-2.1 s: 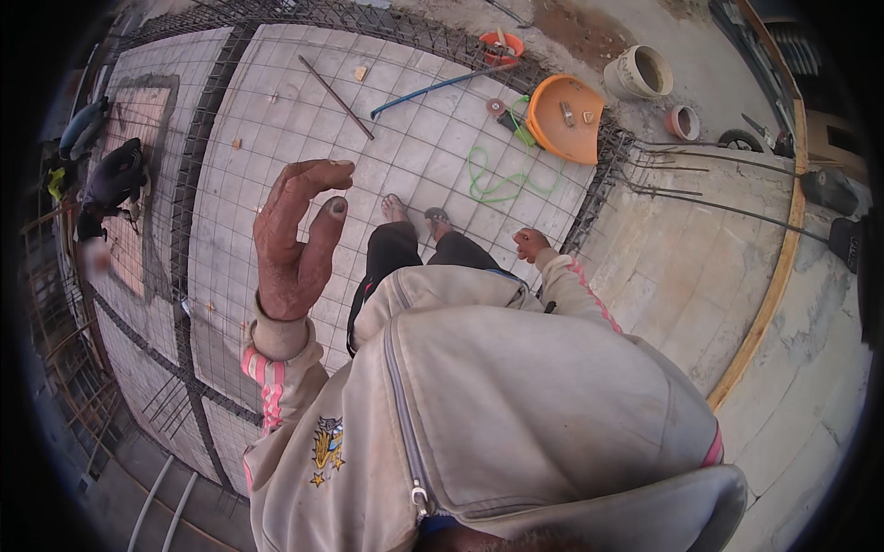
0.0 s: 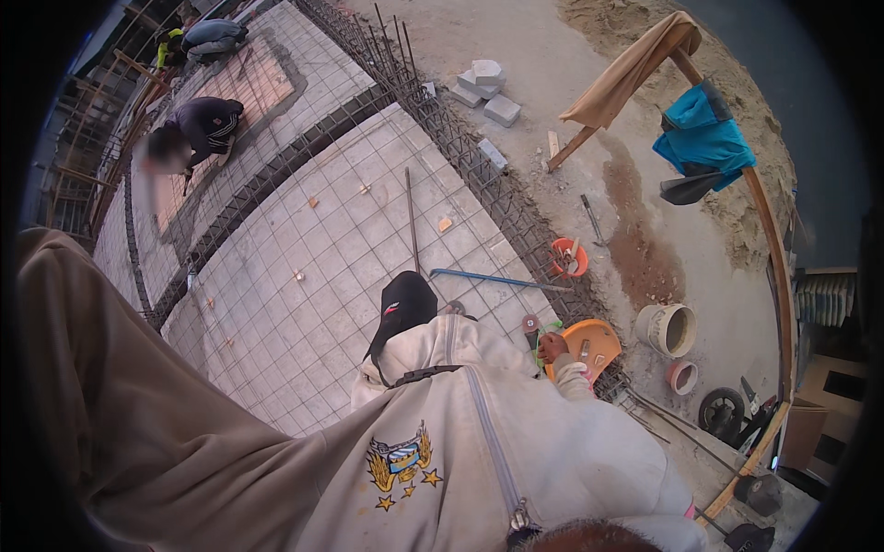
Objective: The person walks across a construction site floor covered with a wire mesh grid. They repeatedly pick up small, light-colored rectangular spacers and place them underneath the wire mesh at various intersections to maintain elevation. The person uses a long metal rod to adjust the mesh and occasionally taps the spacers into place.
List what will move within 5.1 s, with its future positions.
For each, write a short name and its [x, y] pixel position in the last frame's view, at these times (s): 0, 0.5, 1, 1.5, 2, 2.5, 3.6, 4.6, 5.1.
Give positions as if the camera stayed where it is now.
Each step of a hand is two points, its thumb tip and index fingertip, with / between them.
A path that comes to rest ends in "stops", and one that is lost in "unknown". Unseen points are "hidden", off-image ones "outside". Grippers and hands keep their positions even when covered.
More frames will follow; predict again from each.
right hand: [540, 338]/[539, 342] [543, 326]/[542, 332] [513, 219]/[514, 226] [550, 178]/[552, 186] [560, 115]/[563, 121] [569, 80]/[571, 84] [585, 32]/[588, 36] [553, 35]/[548, 32] [550, 30]/[548, 30]

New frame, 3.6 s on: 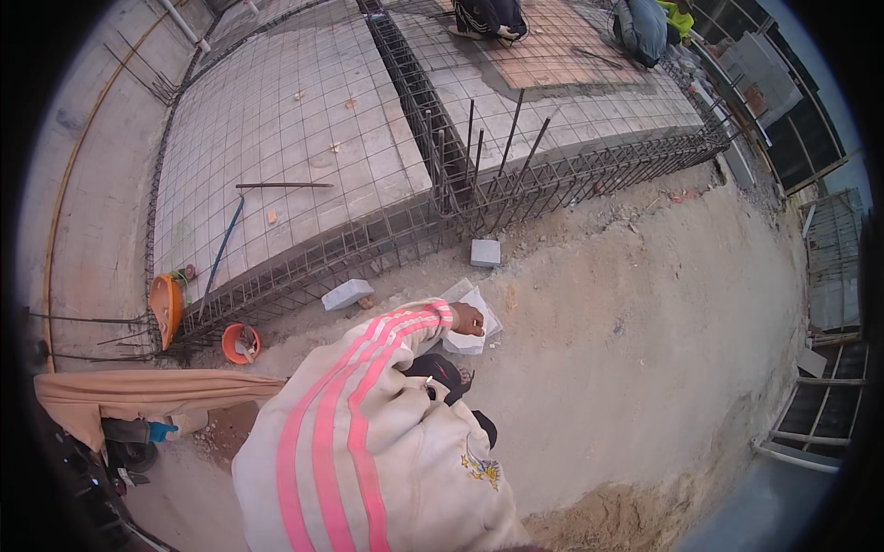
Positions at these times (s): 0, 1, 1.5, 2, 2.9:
left hand: [480, 336]/[477, 328] [498, 445]/[496, 425] [493, 444]/[489, 431] [499, 445]/[495, 430] [504, 442]/[502, 430]
right hand: [495, 510]/[492, 512] [521, 458]/[535, 454] [526, 456]/[533, 454] [536, 456]/[541, 454] [537, 466]/[540, 464]

